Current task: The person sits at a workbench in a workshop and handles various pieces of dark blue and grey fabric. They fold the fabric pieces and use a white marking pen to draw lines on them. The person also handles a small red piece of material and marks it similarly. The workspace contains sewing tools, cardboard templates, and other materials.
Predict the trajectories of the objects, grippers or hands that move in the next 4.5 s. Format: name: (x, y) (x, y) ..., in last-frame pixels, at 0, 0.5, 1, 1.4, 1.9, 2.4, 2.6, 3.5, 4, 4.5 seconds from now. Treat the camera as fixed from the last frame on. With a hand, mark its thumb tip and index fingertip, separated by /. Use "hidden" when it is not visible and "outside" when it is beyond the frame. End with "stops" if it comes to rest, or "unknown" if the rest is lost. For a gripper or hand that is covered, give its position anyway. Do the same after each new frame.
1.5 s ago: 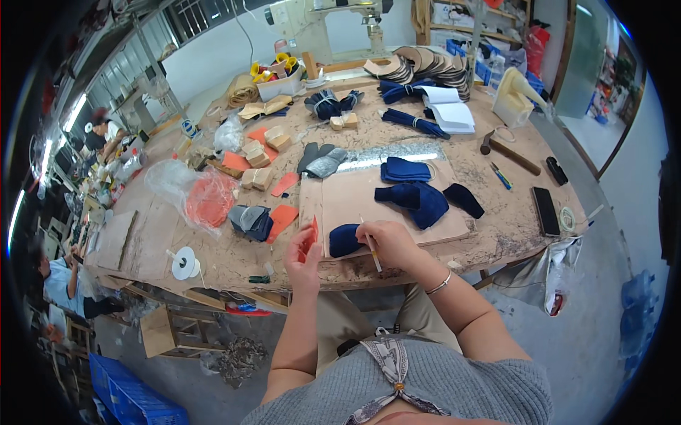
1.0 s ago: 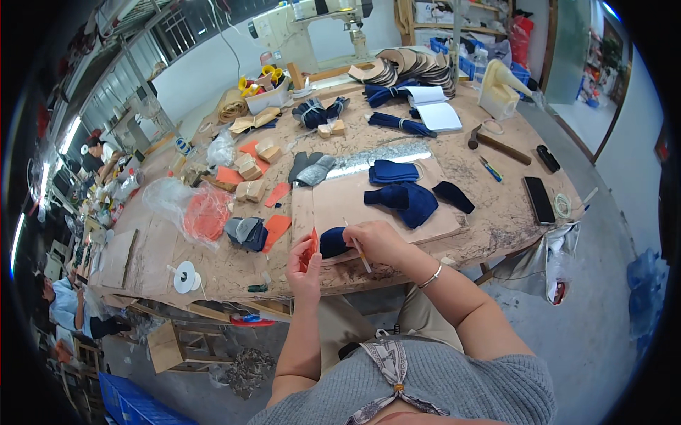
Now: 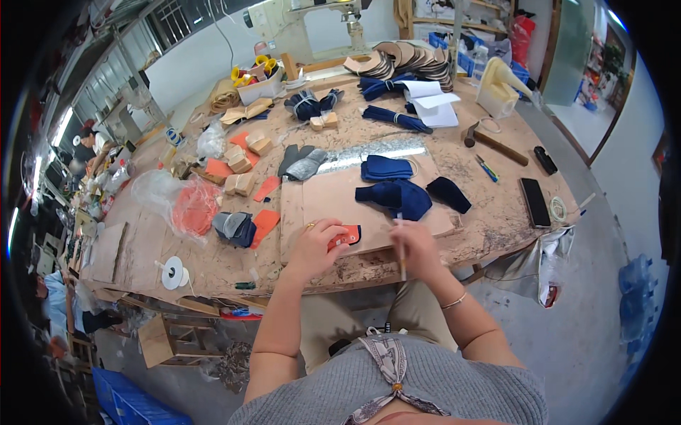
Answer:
red-orange pattern template: (344, 237) (344, 236) (342, 239) (339, 237) (340, 238) (344, 232) (317, 215) (355, 234) stops
white marking pen: (401, 249) (383, 226) (360, 226) (353, 221) (354, 221) (379, 218) (381, 234) (470, 201) (389, 214) (371, 222)
dark blue fabric piece: (355, 236) (355, 236) hidden hidden hidden hidden (334, 237) (451, 190) stops
left hand: (343, 246)/(342, 232) (346, 247)/(344, 234) (346, 247)/(344, 234) (345, 246)/(344, 232) (346, 244)/(342, 234) (344, 240)/(343, 226) (321, 220)/(321, 207) (355, 243)/(353, 231) stops
right hand: (403, 236)/(402, 230) (370, 229)/(365, 224) (349, 232)/(358, 233) (340, 231)/(347, 231) (340, 232)/(350, 234) (358, 222)/(358, 223) (360, 224)/(359, 218) (464, 190)/(466, 181) (369, 222)/(369, 223) (357, 230)/(364, 231)

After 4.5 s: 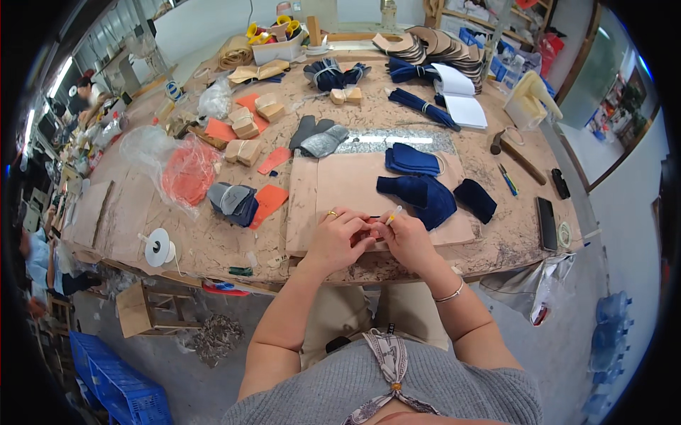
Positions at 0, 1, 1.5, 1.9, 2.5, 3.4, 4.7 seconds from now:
red-orange pattern template: (367, 229) (349, 216) (312, 226) (362, 226) (366, 229) (365, 229) (303, 205)
white marking pen: (392, 218) (398, 237) (378, 223) (487, 206) (422, 238) (396, 217) (345, 223)
dark blue fabric piece: hidden (364, 233) (348, 196) (465, 190) (472, 198) stops
dark blue fabric piece: hidden hidden (394, 241) (394, 241) hidden hidden (365, 230)
left hand: (370, 241)/(367, 228) (350, 224)/(348, 209) (317, 229)/(312, 212) (362, 237)/(363, 224) (364, 239)/(365, 227) (369, 240)/(369, 227) (288, 197)/(298, 186)
right hand: (376, 224)/(382, 226) (377, 224)/(379, 216) (376, 212)/(373, 205) (477, 203)/(478, 193) (405, 227)/(402, 224) (376, 225)/(377, 225) (352, 244)/(353, 239)

